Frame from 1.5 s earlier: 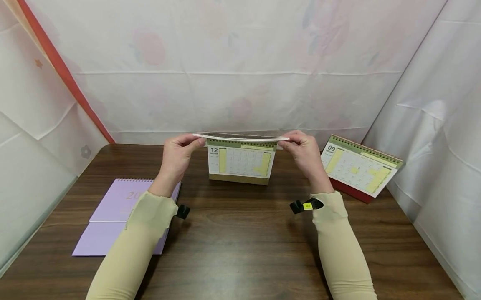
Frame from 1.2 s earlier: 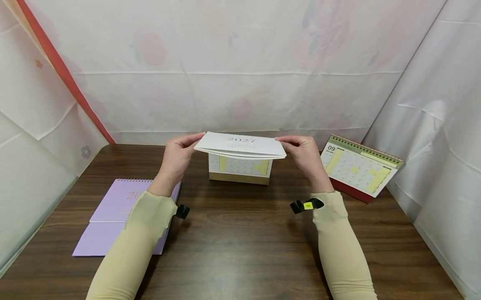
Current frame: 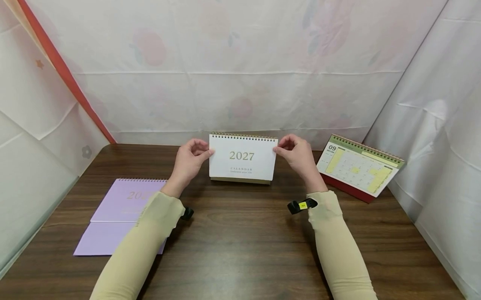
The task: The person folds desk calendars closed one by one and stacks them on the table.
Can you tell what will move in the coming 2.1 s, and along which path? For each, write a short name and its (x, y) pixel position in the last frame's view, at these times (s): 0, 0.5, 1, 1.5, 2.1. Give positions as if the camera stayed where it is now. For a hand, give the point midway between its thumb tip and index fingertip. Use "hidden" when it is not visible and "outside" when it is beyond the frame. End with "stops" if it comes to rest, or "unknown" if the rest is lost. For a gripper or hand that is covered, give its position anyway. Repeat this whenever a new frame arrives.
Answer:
right hand: (270, 148) (268, 150) (266, 156) (267, 156) (270, 158)

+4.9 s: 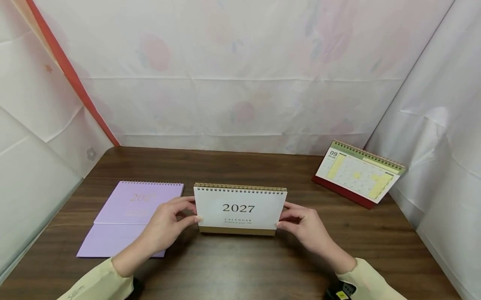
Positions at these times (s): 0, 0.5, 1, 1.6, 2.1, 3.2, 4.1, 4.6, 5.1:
white 2027 desk calendar with tan base: (239, 210) (239, 210) (238, 217) (238, 223) stops
left hand: (193, 218) (194, 213) (195, 209) (199, 213) (198, 215) (208, 236) (208, 238) (209, 231) (199, 211)
right hand: (270, 223) (271, 217) (268, 213) (266, 222) (265, 224) (252, 244) (252, 245) (257, 239) (257, 240)

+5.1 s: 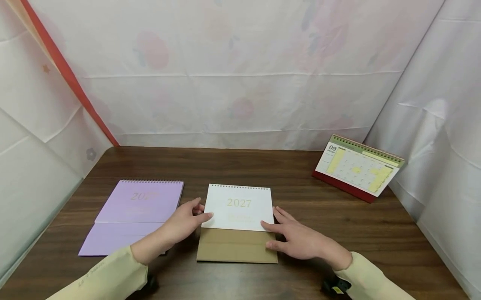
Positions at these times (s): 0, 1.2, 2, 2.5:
white 2027 desk calendar with tan base: (238, 222) (229, 215) (201, 214) hidden
left hand: (199, 208) (192, 202) (165, 197) unknown
right hand: (257, 235) (262, 210) (233, 212) unknown

